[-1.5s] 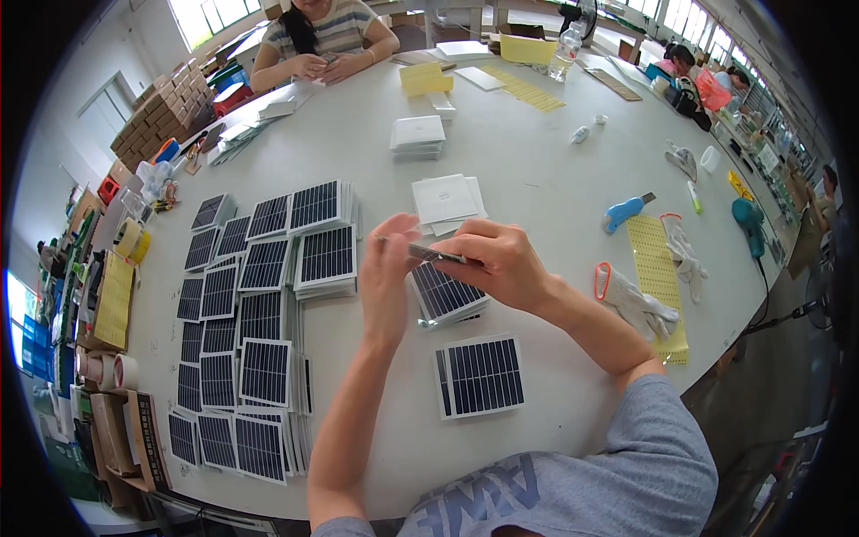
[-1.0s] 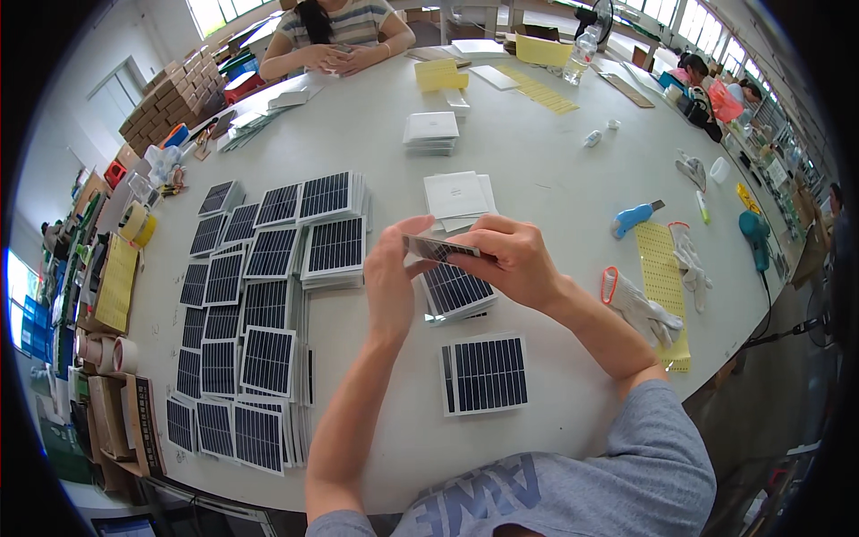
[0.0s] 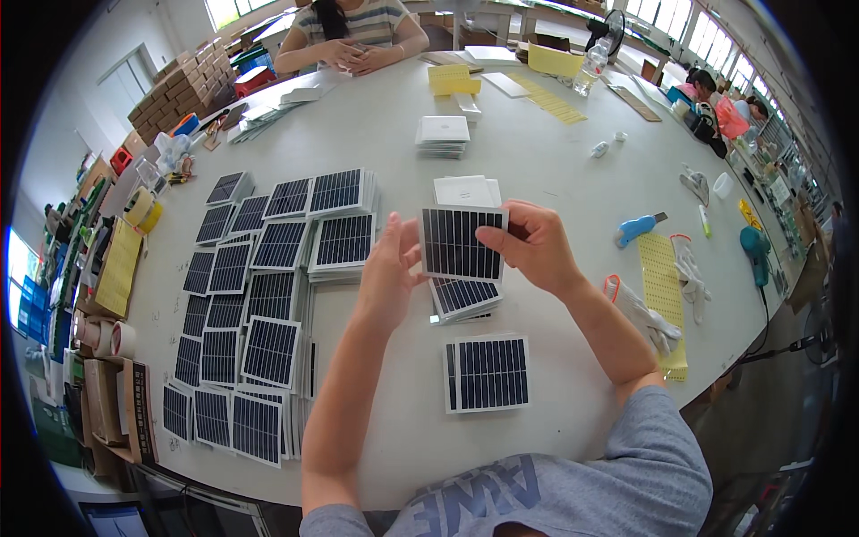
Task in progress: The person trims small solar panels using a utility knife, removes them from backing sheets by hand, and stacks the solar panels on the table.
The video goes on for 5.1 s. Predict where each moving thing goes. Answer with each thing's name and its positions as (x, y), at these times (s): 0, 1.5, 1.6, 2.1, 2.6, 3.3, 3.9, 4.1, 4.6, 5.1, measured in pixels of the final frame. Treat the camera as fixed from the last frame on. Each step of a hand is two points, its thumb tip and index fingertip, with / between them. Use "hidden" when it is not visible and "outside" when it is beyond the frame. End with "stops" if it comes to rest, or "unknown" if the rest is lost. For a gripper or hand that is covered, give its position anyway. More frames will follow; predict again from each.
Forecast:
small solar panel: (462, 243) (470, 204) (468, 204) (478, 194) (469, 205) stops
small solar panel: (464, 291) (464, 291) (464, 291) (464, 291) (465, 277) (476, 275) (478, 227) (475, 226) (486, 223) (477, 238)
left hand: (393, 216)/(429, 219) (454, 236)/(452, 254) (450, 236)/(449, 253) (449, 237)/(453, 243) (457, 302)/(438, 250) (464, 243)/(465, 210) (469, 277)/(428, 205) (475, 276)/(423, 200) (445, 263)/(433, 209) (456, 259)/(467, 227)
right hand: (479, 233)/(481, 233) (504, 193)/(498, 208) (508, 190)/(498, 207) (520, 182)/(508, 196) (496, 212)/(487, 196) (467, 236)/(462, 263) (513, 186)/(500, 210) (513, 185)/(500, 211) (521, 180)/(510, 209) (464, 233)/(472, 202)

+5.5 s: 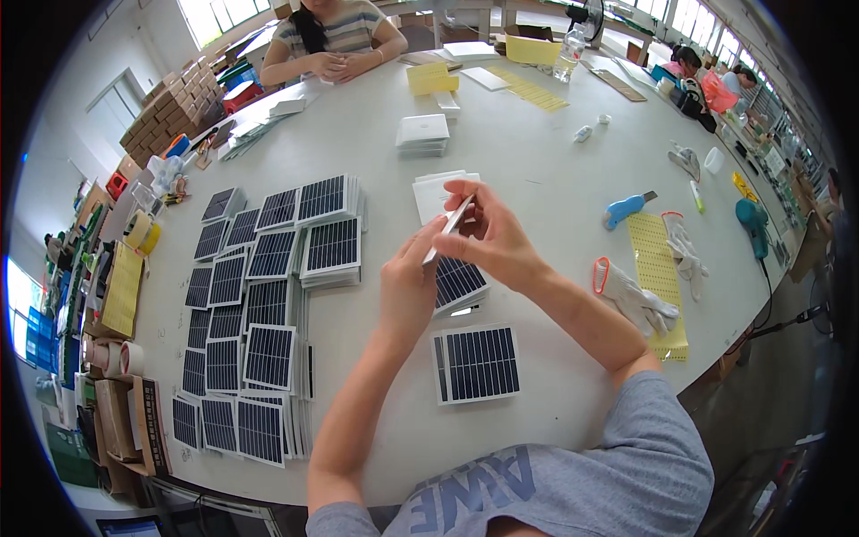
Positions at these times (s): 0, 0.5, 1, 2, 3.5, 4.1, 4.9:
small solar panel: (450, 228) (446, 228) (446, 234) (449, 229) (449, 221) (453, 196) (448, 211)
small solar panel: (456, 279) (456, 279) (456, 279) (456, 279) (456, 279) (449, 271) (458, 182)
left hand: (434, 255)/(443, 219) (435, 252)/(443, 218) (435, 253)/(440, 227) (433, 252)/(442, 224) (454, 261)/(406, 205) (437, 292)/(417, 246) (471, 297)/(457, 263)
right hand: (450, 213)/(441, 198) (449, 214)/(448, 183) (481, 182)/(467, 171) (453, 212)/(477, 161) (476, 187)/(468, 200) (476, 212)/(472, 203) (490, 176)/(485, 197)

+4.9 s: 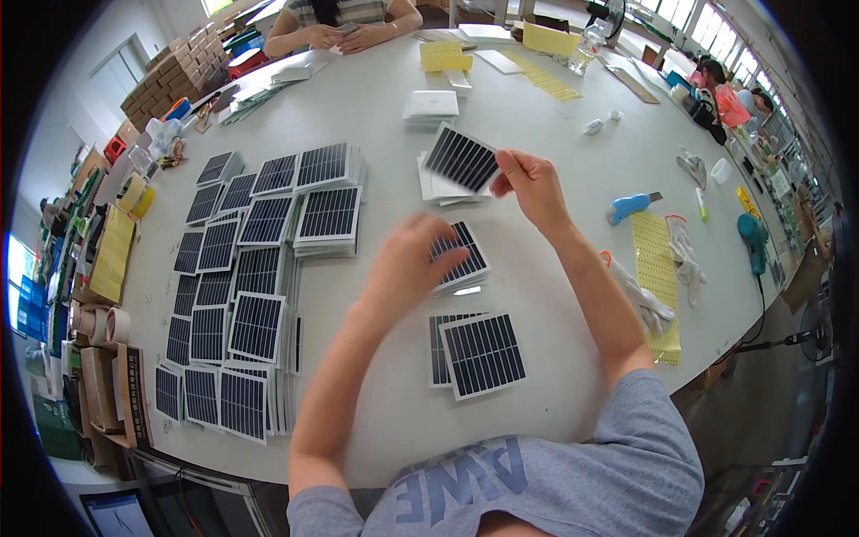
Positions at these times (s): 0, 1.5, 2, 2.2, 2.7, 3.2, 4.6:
small solar panel: (456, 254) (446, 247) (447, 245) (446, 244) (447, 246) (450, 248) (469, 152)
left hand: (467, 278)/(455, 242) (415, 295)/(403, 216) unknown
right hand: (496, 155)/(489, 177) (464, 205)/(460, 218) (467, 191)/(461, 214) (467, 190)/(460, 214) (462, 207)/(459, 217) (464, 213)/(462, 220) (494, 159)/(497, 156)

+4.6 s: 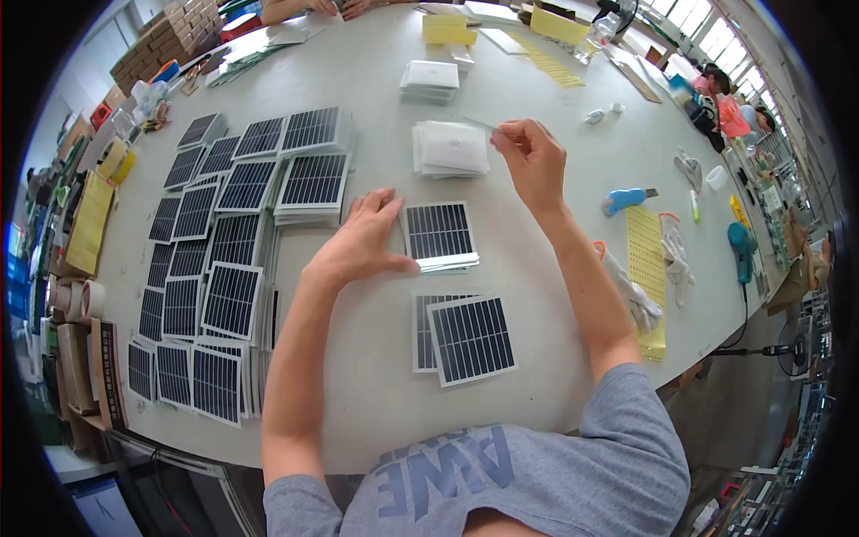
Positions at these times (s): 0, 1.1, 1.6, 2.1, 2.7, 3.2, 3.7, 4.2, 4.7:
small solar panel: (439, 232) (457, 141) (454, 153) hidden hidden hidden hidden hidden hidden
small solar panel: hidden (442, 238) (438, 234) (452, 147) (451, 146) hidden hidden hidden hidden
small solar panel: hidden hidden hidden (435, 246) (433, 227) (454, 163) (446, 150) (425, 90) (435, 85)
stack of white-backed solar panels: (450, 150) (450, 150) (450, 150) (450, 150) (450, 150) (450, 150) (446, 153) (426, 97) (437, 93)
left hand: (410, 274)/(394, 197) (403, 278)/(412, 198) (430, 261)/(425, 185) (405, 255)/(406, 207) (385, 192)/(401, 196) (412, 194)/(432, 199) (413, 207)/(419, 202) (406, 207)/(408, 207) (388, 271)/(407, 255)
right hand: (497, 137)/(500, 134) (478, 151)/(479, 145) (450, 203)/(454, 213) (480, 162)/(475, 150) (460, 203)/(452, 202) (489, 146)/(482, 145) (452, 187)/(458, 145) (427, 129)/(436, 96) (493, 295)/(478, 265)

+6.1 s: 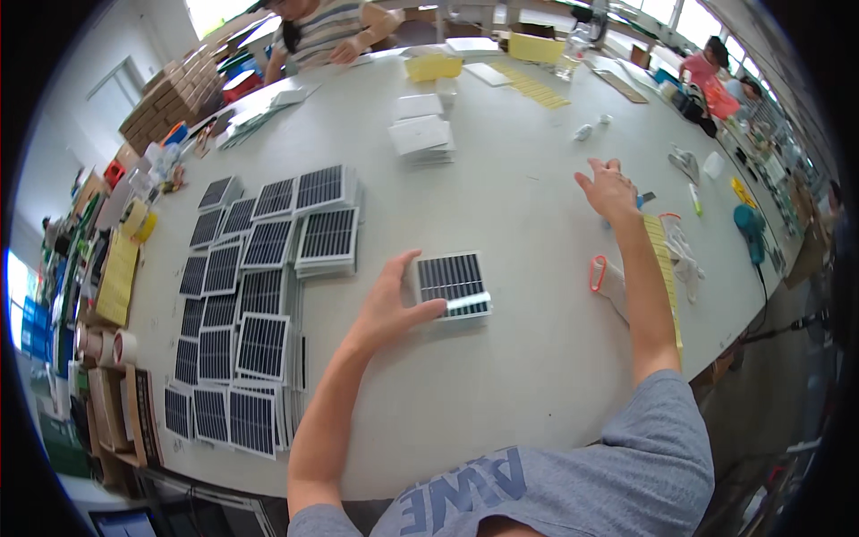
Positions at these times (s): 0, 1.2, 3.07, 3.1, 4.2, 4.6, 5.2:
small solar panel: (451, 283) (375, 223) (453, 212) (459, 202) (444, 254) (426, 246) (450, 256)
blue utility knife: (636, 203) (485, 204) hidden hidden hidden (568, 222) (568, 222)
left hand: (446, 313)/(415, 251) (373, 238)/(375, 209) (418, 196)/(454, 195) (431, 186)/(466, 187) (418, 221)/(460, 229) (407, 224)/(439, 232) (425, 226)/(463, 239)
right hand: (573, 175)/(584, 174) (457, 197)/(446, 193) (499, 183)/(475, 135) (515, 171)/(487, 127) (518, 193)/(486, 168) (458, 194)/(435, 190) (512, 183)/(478, 187)

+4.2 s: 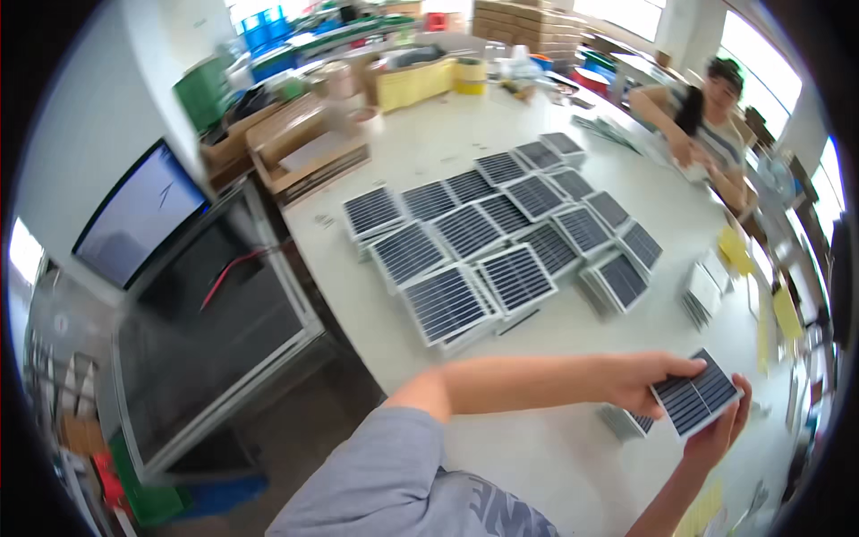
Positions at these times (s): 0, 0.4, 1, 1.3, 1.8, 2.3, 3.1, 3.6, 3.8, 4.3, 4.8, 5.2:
small solar panel: (695, 393) (696, 379) (689, 397) (695, 393) (693, 397) (697, 386) (679, 365) (685, 351) (688, 355) (688, 355) (688, 355) hidden
small solar panel: (661, 409) (661, 409) (661, 409) (661, 409) (661, 409) (661, 409) (661, 409) (661, 409) (659, 404) (683, 391) (706, 348) (683, 355)
left hand: (701, 360)/(705, 390) (688, 351)/(691, 376) (693, 365)/(694, 395) (697, 359)/(698, 390) (696, 363)/(697, 394) (693, 352)/(697, 381) (675, 349)/(674, 364) (620, 408)/(651, 359) (629, 398)/(650, 354) (657, 387)/(665, 361) (662, 319)/(655, 306) (625, 411)/(656, 351)
right hand: (737, 409)/(736, 377) (723, 373)/(715, 355) (734, 400)/(721, 379) (729, 408)/(724, 374) (731, 405)/(722, 382) (710, 417)/(722, 357) (696, 367)/(696, 359) (684, 370)/(687, 366) (670, 383)/(670, 378) (684, 401)/(690, 399) (705, 369)/(711, 365) (670, 388)/(666, 391)

